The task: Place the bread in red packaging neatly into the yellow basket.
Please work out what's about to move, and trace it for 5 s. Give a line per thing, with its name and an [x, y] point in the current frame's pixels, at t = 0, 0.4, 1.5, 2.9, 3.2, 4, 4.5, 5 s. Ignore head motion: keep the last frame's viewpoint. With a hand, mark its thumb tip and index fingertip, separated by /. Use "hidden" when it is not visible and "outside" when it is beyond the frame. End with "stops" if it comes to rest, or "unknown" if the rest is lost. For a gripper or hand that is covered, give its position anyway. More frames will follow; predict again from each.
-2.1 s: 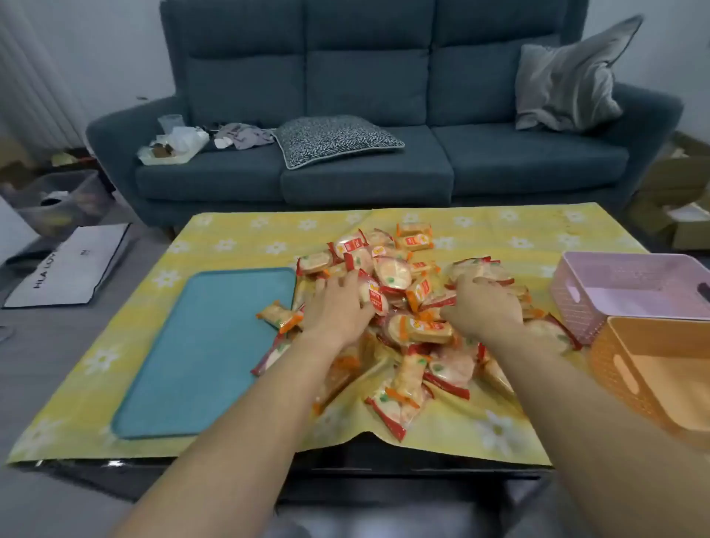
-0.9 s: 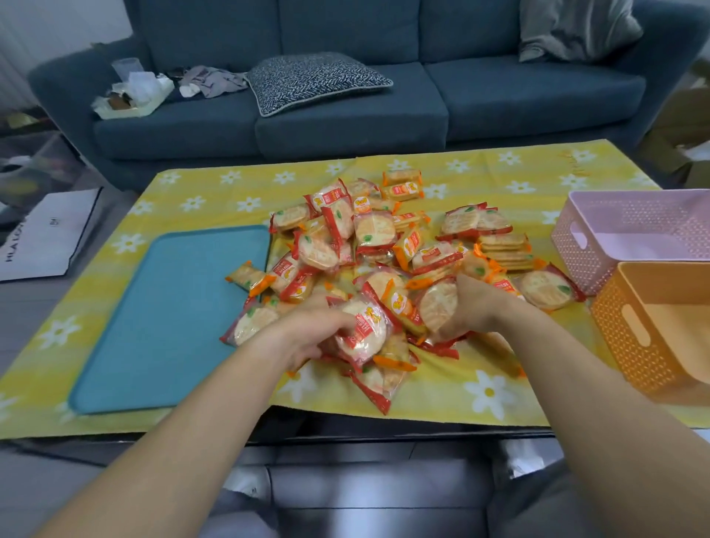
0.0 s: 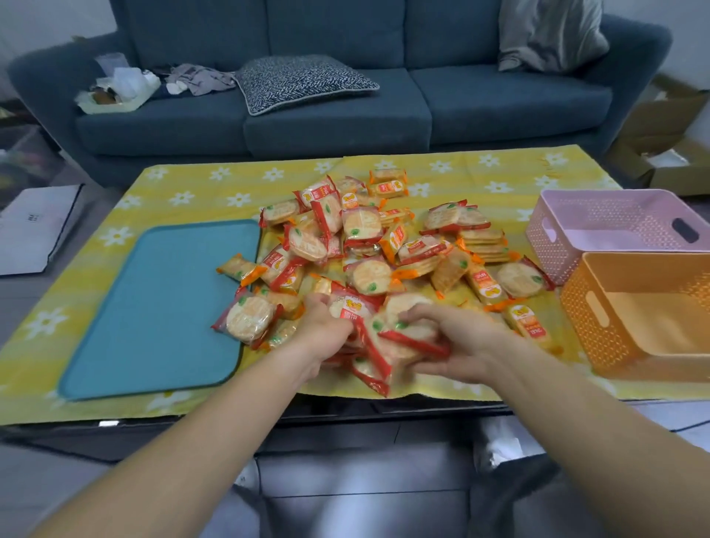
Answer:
bunch of red-wrapped round bread packets: [375, 331] [372, 335] [431, 263] [592, 330] [605, 331] [604, 317] [602, 326] [589, 335]
left hand: [354, 327]/[333, 302] [359, 335]/[341, 308] [410, 246]/[408, 239] [578, 292]/[578, 277] [579, 293]/[595, 251] [585, 229]/[572, 245] [568, 285]/[558, 256] [587, 289]/[594, 270]
right hand: [397, 324]/[401, 318] [385, 327]/[402, 323] [448, 251]/[427, 262] [586, 336]/[602, 320] [592, 257]/[598, 291] [599, 307]/[607, 292] [659, 299]/[622, 287] [585, 296]/[584, 272]

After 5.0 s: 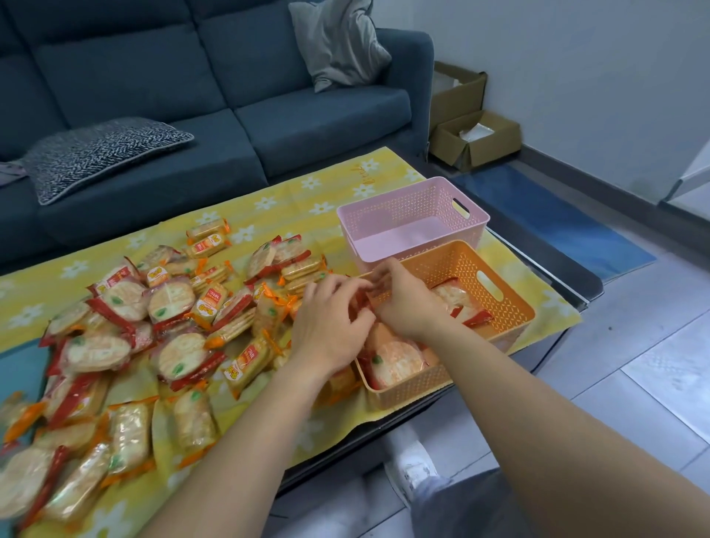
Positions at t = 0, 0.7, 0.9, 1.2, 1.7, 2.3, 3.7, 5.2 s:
bunch of red-wrapped round bread packets: [388, 344] [392, 326] [397, 322] [379, 318] [372, 322] [375, 322] [386, 323] [377, 304]
left hand: [367, 304]/[371, 282] [362, 329]/[361, 296] [368, 322]/[360, 294] [364, 326]/[360, 292] [371, 334]/[363, 285] [383, 333]/[377, 298] [386, 323]/[394, 301] [167, 386]/[168, 371]
right hand: [377, 307]/[371, 283] [418, 340]/[423, 333] [410, 292]/[430, 297] [382, 317]/[391, 304] [369, 329]/[379, 328] [423, 306]/[409, 295] [432, 333]/[442, 315] [229, 355]/[218, 355]

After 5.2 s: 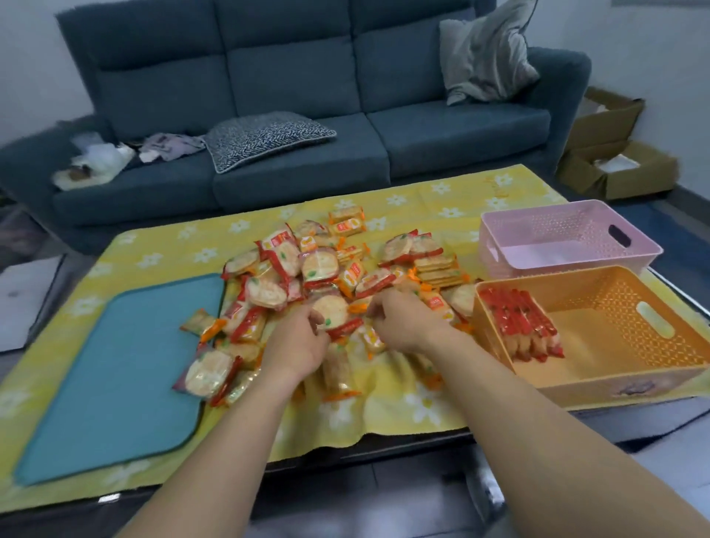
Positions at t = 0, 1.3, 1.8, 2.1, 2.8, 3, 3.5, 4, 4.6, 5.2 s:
bunch of red-wrapped round bread packets: [330, 314] [283, 293] [174, 332] [186, 368] [200, 307] [210, 303] [211, 291] [358, 274] [577, 322] [555, 339]
left hand: [324, 331]/[324, 320] [296, 298]/[283, 286] [183, 316]/[185, 320] [206, 368]/[199, 360] [200, 286]/[205, 298] [209, 285]/[214, 294] [209, 275]/[218, 276] [354, 262]/[367, 257] [601, 354]/[572, 274] [528, 284]/[537, 274]
right hand: [382, 319]/[367, 317] [334, 259]/[348, 246] [250, 309]/[236, 312] [232, 355]/[248, 342] [247, 284]/[246, 289] [246, 272]/[245, 277] [253, 257]/[257, 264] [382, 242]/[395, 253] [618, 256]/[590, 279] [584, 305]/[586, 276]

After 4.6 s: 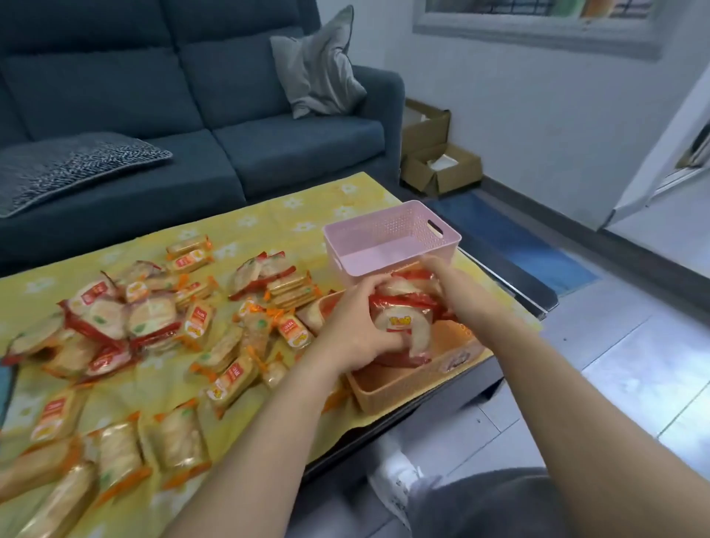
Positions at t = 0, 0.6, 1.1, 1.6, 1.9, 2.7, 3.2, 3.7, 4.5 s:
bunch of red-wrapped round bread packets: [404, 319] [397, 335] [394, 335] [402, 341] [400, 342] [408, 343] [405, 345] [412, 330] [401, 332]
left hand: [421, 345]/[393, 276] [363, 291]/[371, 279] [367, 282]/[385, 260] [386, 297]/[395, 296] [385, 298]/[394, 296] [406, 307]/[415, 284] [400, 298]/[403, 290] [386, 290]/[392, 292] [381, 281]/[387, 288]
right hand: [421, 254]/[409, 277] [414, 299]/[413, 272] [396, 311]/[403, 304] [436, 319]/[429, 296] [425, 347]/[427, 314] [418, 295]/[406, 279] [428, 320]/[432, 310] [445, 301]/[448, 295] [435, 314]/[422, 296]

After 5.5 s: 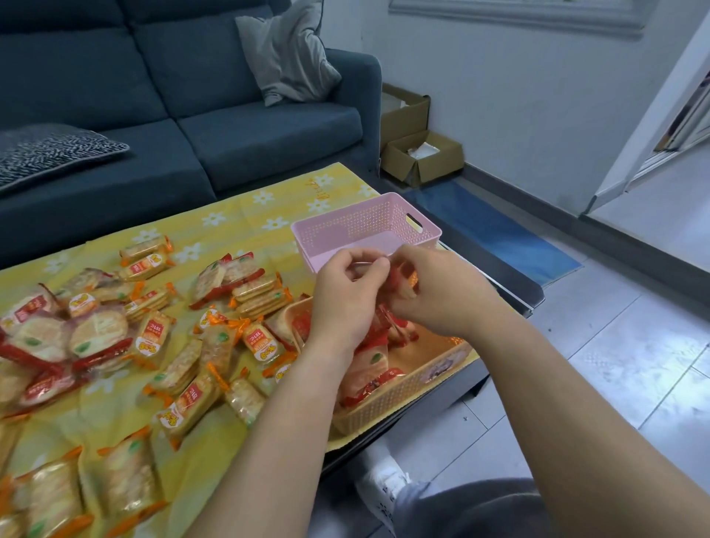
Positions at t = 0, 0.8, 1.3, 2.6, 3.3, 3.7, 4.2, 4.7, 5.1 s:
bunch of red-wrapped round bread packets: [379, 338] [386, 323] [391, 311] [407, 311] [419, 308] [413, 286] [417, 290] [408, 295] [402, 294]
left hand: [383, 262]/[383, 259] [376, 303]/[377, 291] [402, 352]/[388, 351] [405, 317]/[410, 285] [422, 309]/[407, 280] [424, 320]/[425, 273] [425, 302]/[413, 285] [393, 309]/[390, 285] [411, 313]/[395, 271]
right hand: [385, 297]/[389, 269] [409, 282]/[381, 268] [410, 268]/[430, 265] [429, 250]/[445, 235] [434, 257]/[449, 253] [464, 240]/[478, 242] [431, 281]/[437, 284] [433, 297]/[427, 299] [429, 293]/[427, 298]

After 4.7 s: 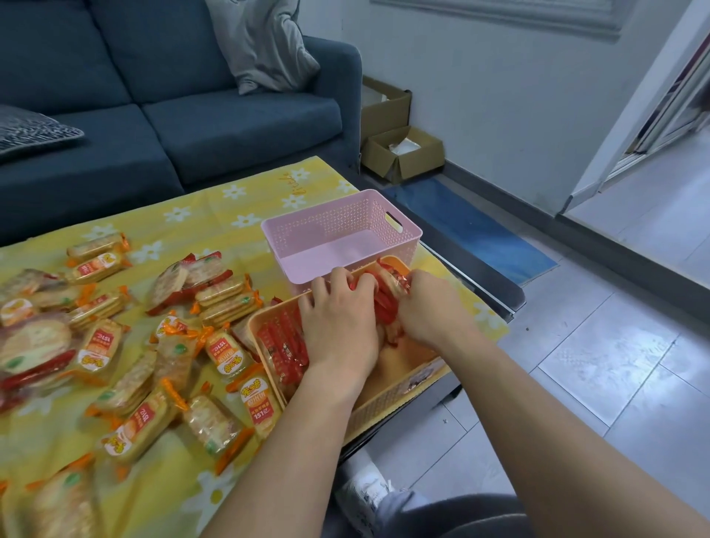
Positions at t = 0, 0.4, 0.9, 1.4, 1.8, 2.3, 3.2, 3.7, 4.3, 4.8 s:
bunch of red-wrapped round bread packets: [387, 300] [381, 298] [373, 306] stops
bunch of red-wrapped round bread packets: [189, 278] [189, 278] [189, 278] [188, 275] [175, 279] [152, 252] outside outside outside [200, 273]
red-wrapped round bread packet: hidden hidden hidden [253, 336] [222, 274] [186, 239] [17, 340] [16, 354] outside [241, 216]
left hand: [370, 316]/[367, 290] [389, 321]/[373, 275] [123, 393]/[146, 373] [158, 287]/[172, 252] [176, 295]/[153, 279] [151, 240]/[155, 248] outside outside outside [192, 262]/[165, 233]
right hand: [413, 303]/[407, 305] [409, 299]/[407, 305] [224, 324]/[198, 312] [260, 337]/[250, 300] [210, 271]/[226, 257] [167, 229]/[179, 236] [28, 334]/[23, 346] [12, 361]/[19, 355] outside [201, 231]/[247, 217]

